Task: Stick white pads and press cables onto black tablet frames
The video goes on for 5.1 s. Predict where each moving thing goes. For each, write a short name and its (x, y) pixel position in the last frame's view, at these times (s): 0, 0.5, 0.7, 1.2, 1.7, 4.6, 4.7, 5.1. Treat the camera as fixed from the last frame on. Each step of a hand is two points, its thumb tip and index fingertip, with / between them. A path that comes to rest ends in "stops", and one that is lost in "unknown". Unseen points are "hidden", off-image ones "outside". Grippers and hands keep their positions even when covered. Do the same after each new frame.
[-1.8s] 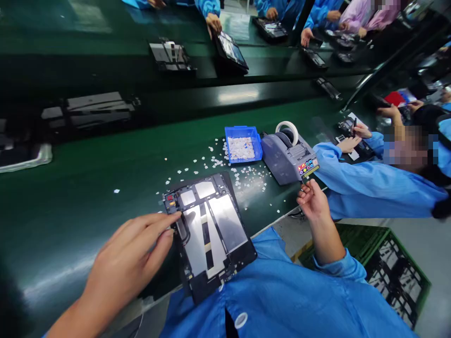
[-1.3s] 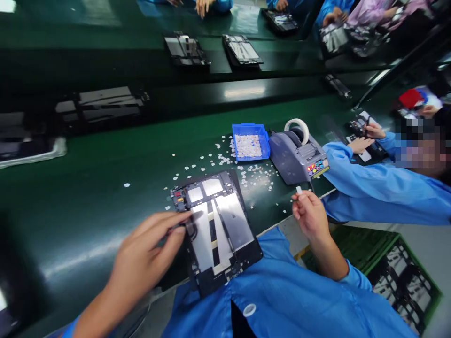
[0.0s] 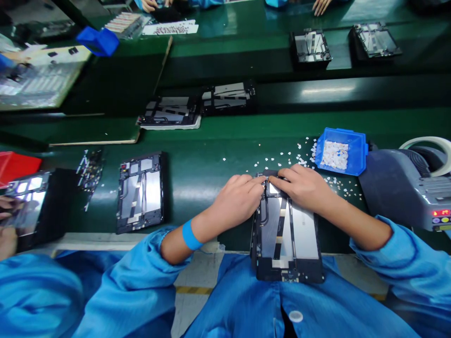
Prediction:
black tablet frame with silver panels: hidden hidden hidden hidden (405, 102) (352, 72) (344, 89) (293, 198)
left hand: (259, 196)/(264, 198) (264, 181)/(266, 185) (267, 179)/(266, 183) (266, 179)/(266, 182) (264, 180)/(262, 172) (218, 176)/(216, 163) (246, 160)/(246, 150) (264, 193)/(267, 174)
right hand: (282, 184)/(271, 179) (281, 183)/(272, 179) (282, 183)/(273, 179) (282, 183)/(273, 180) (283, 183)/(273, 179) (404, 23)/(391, 34) unknown

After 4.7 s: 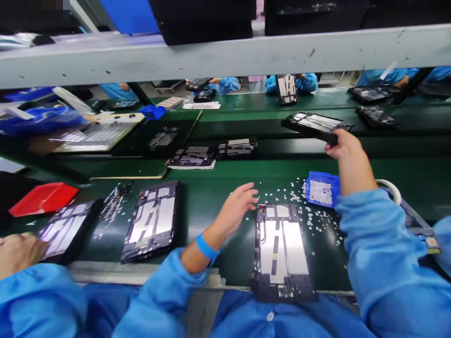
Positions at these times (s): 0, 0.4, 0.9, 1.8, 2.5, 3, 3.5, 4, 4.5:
black tablet frame with silver panels: (315, 147) (285, 218) (284, 245) (285, 250) stops
left hand: (252, 191)/(252, 185) (264, 211)/(266, 201) (263, 239)/(264, 217) (258, 208)/(261, 205) (258, 211)/(261, 206) (259, 216)/(261, 215) stops

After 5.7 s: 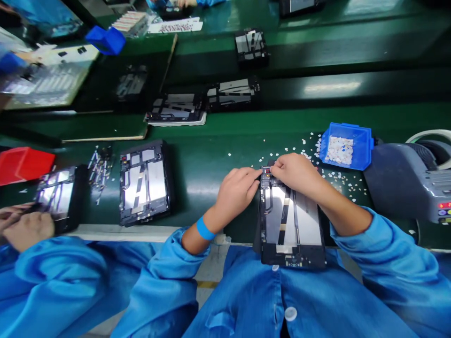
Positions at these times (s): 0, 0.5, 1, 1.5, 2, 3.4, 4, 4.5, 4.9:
left hand: (256, 181)/(262, 172) (258, 179)/(264, 172) (257, 178)/(265, 173) (255, 178)/(265, 172) (254, 179)/(266, 175) (252, 173)/(252, 180) (263, 182)/(262, 186) (268, 172)/(268, 175) (268, 168)/(268, 173)
right hand: (274, 168)/(277, 177) (272, 168)/(277, 177) (280, 179)/(268, 176) (282, 181)/(268, 177) (350, 224)/(340, 217) (292, 177)/(283, 173) (285, 175)/(274, 169) stops

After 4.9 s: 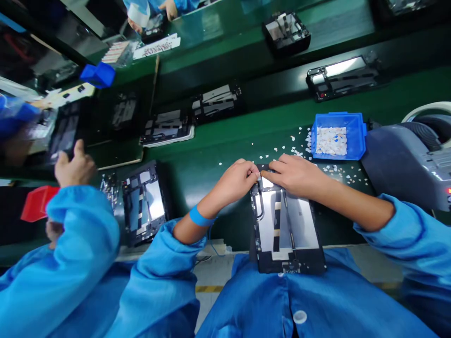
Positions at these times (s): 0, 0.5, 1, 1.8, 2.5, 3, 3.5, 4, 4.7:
black tablet frame with silver panels: (288, 222) (288, 222) (288, 222) (275, 214) (171, 199) stops
left hand: (256, 174)/(257, 178) (255, 175)/(257, 177) (255, 173)/(253, 169) (249, 216)/(237, 187) (165, 187)/(163, 174) (251, 180)/(254, 176) (253, 179)/(255, 178) (251, 178)/(256, 176) (249, 177)/(251, 176)
right hand: (274, 177)/(264, 175) (274, 177)/(264, 174) (274, 177)/(264, 174) (302, 238)/(301, 196) (301, 208)/(291, 192) (285, 192)/(277, 185) (275, 179)/(269, 174) (264, 171)/(255, 172) (259, 175)/(253, 175)

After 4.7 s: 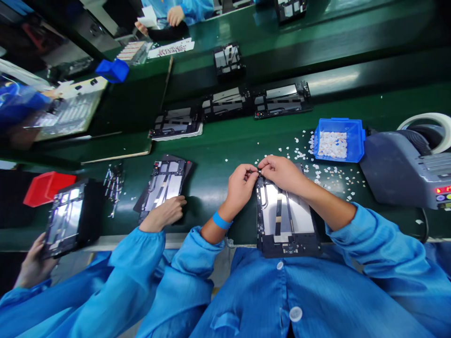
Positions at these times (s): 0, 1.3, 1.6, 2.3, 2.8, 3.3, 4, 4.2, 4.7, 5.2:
left hand: (254, 173)/(256, 171) (259, 180)/(261, 180) (260, 182)/(263, 182) (259, 179)/(259, 181) (259, 182)/(262, 182) (257, 179)/(259, 181) (253, 179)/(259, 172) (252, 178)/(260, 171) (254, 178)/(260, 173) (249, 177)/(261, 173)
right hand: (264, 171)/(258, 171) (269, 178)/(265, 177) (268, 179)/(266, 182) (265, 179)/(265, 182) (270, 179)/(269, 183) (327, 150)/(325, 154) (268, 169)/(270, 176) (269, 169)/(271, 176) (268, 170)/(271, 176) (273, 178)/(263, 176)

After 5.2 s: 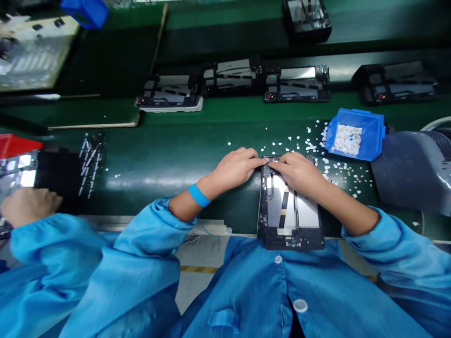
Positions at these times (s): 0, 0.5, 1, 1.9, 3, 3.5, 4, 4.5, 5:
left hand: (255, 165)/(268, 162) (253, 168)/(263, 162) (274, 173)/(281, 164) (265, 174)/(266, 178) (265, 172)/(268, 175) (271, 159)/(269, 165) stops
right hand: (282, 169)/(270, 166) (325, 185)/(313, 179) outside/(445, 213) (301, 174)/(291, 171) (286, 163)/(276, 159) stops

